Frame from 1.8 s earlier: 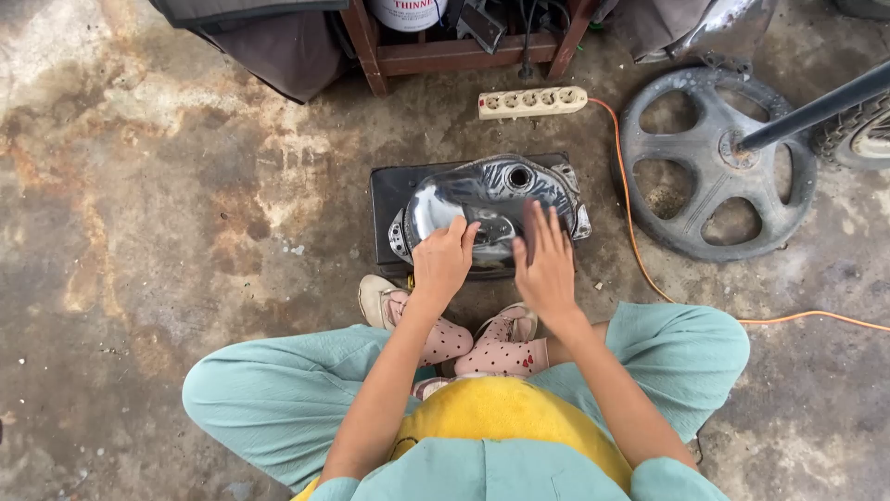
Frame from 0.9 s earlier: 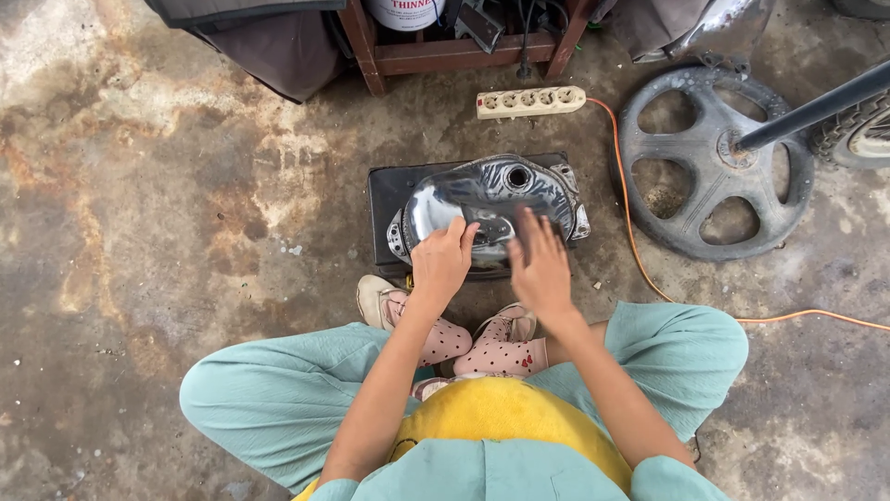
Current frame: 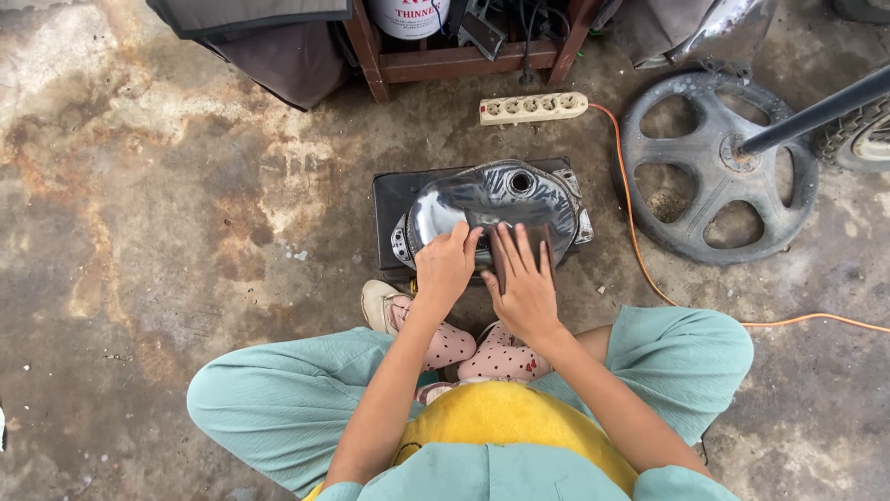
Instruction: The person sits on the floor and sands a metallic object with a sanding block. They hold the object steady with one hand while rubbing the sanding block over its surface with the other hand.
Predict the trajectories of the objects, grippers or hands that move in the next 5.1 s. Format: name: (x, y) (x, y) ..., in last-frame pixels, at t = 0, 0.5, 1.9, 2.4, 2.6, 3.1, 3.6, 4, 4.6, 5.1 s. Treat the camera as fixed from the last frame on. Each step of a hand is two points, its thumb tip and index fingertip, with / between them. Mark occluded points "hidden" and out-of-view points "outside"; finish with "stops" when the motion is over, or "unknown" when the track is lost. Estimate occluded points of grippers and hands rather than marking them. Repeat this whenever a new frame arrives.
dark brown sanding block: (520, 256) (535, 241) (528, 250) (537, 265) (534, 260) (532, 244) (531, 221) (532, 253) (525, 222) (535, 223)
right hand: (480, 273)/(492, 232) (501, 247)/(517, 219) (493, 272)/(501, 231) (504, 287)/(512, 245) (502, 282)/(509, 240) (503, 259)/(508, 223) (505, 221)/(515, 203) (505, 269)/(508, 232) (501, 228)/(504, 200) (503, 233)/(516, 200)

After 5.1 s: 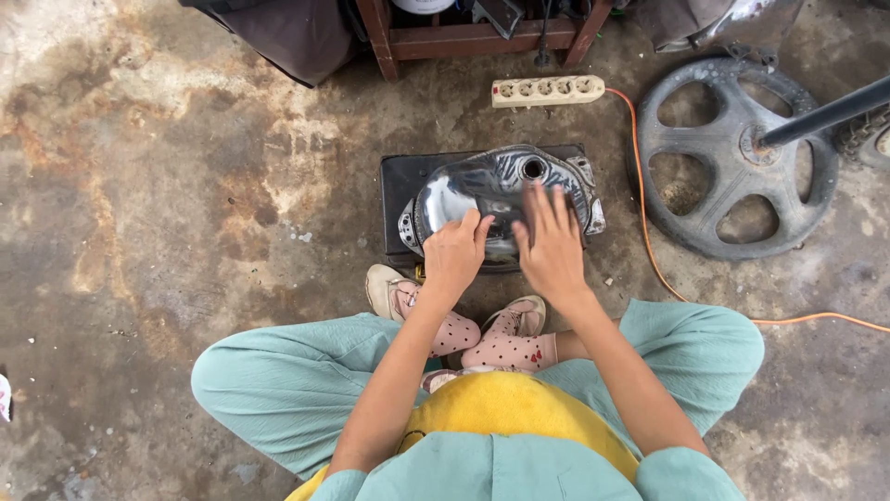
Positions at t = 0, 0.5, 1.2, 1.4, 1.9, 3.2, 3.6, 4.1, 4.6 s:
dark brown sanding block: (548, 213) (550, 221) (541, 221) (548, 218) (529, 225) (541, 216) (548, 211) (532, 222) (541, 214)
right hand: (515, 222)/(529, 188) (529, 224)/(539, 202) (513, 232)/(522, 195) (522, 225)/(537, 201) (498, 246)/(501, 206) (514, 222)/(526, 196) (516, 218)/(533, 187) (501, 237)/(507, 202) (510, 218)/(526, 192)

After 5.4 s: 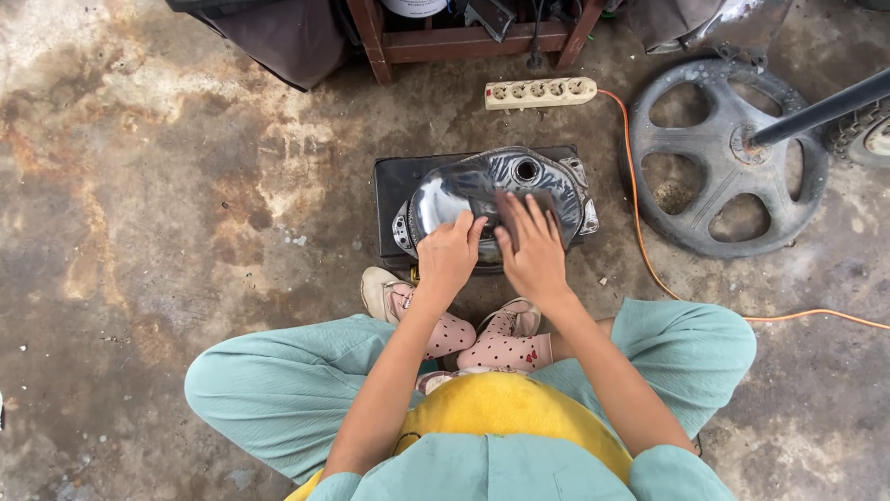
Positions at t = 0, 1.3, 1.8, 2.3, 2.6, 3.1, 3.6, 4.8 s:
dark brown sanding block: (528, 221) (521, 222) (541, 211) (522, 223) (521, 226) (544, 213) (520, 221) (536, 209)
right hand: (497, 231)/(505, 201) (488, 237)/(497, 204) (513, 213)/(526, 191) (491, 238)/(495, 203) (486, 241)/(494, 206) (513, 216)/(529, 190) (485, 235)/(496, 199) (504, 213)/(518, 186)

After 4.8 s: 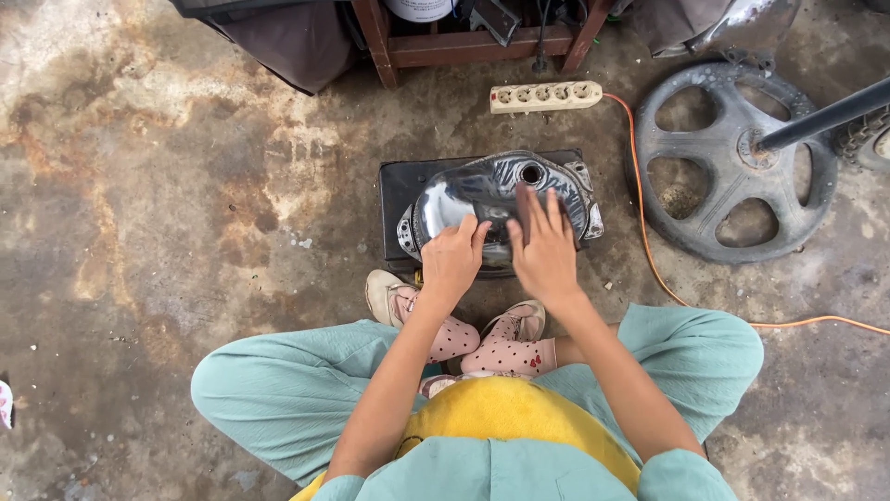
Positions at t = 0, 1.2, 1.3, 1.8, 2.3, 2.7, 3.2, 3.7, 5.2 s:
dark brown sanding block: (540, 216) (530, 227) (539, 215) (526, 230) (541, 215) (524, 228) (538, 219) (539, 214) (523, 234)
right hand: (508, 219)/(522, 192) (499, 235)/(509, 205) (511, 219)/(521, 189) (493, 245)/(500, 211) (507, 220)/(525, 194) (489, 242)/(498, 210) (514, 217)/(527, 206) (508, 223)/(525, 192) (487, 249)/(497, 214)

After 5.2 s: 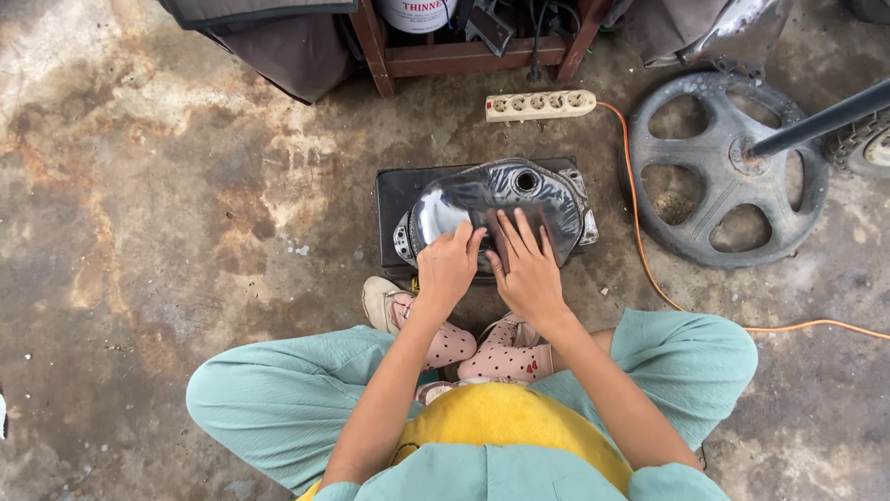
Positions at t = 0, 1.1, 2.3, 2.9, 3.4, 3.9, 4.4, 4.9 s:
dark brown sanding block: (520, 238) (523, 233) (539, 216) (530, 225) (521, 230) (520, 224) (514, 229) (515, 229)
left hand: (485, 231)/(466, 244) (485, 232)/(465, 247) (485, 230)/(466, 250) (486, 230)/(466, 244) (482, 231)/(466, 241) (478, 227)/(458, 244) (451, 257)/(448, 257) (472, 243)/(450, 255)
right hand: (484, 253)/(494, 219) (489, 243)/(500, 213) (508, 220)/(524, 197) (502, 225)/(513, 205) (483, 242)/(495, 210) (482, 237)/(494, 202) (477, 242)/(487, 207) (479, 242)/(486, 207)

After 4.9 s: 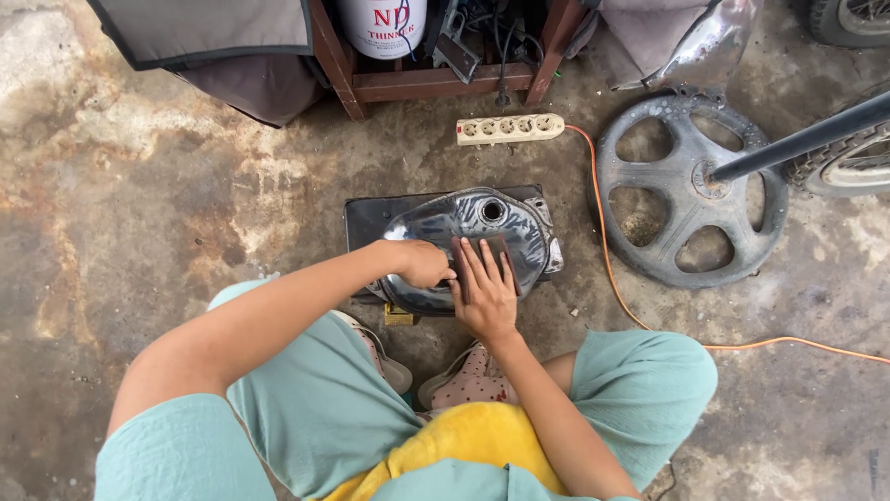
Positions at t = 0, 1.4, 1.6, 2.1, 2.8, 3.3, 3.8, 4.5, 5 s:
dark brown sanding block: (484, 264) (486, 264) (503, 240) (478, 261) (493, 256) (479, 261) (494, 257) (495, 255) (474, 268)
left hand: (444, 274)/(423, 286) (428, 264)/(423, 263) (427, 263)/(424, 265) (424, 262)/(421, 268) stops
right hand: (450, 277)/(456, 243) (453, 280)/(463, 246) (472, 245)/(490, 217) (448, 276)/(452, 238) (470, 259)/(478, 234) (452, 273)/(460, 239) (470, 259)/(482, 236) (467, 254)/(483, 233) (443, 284)/(452, 248)

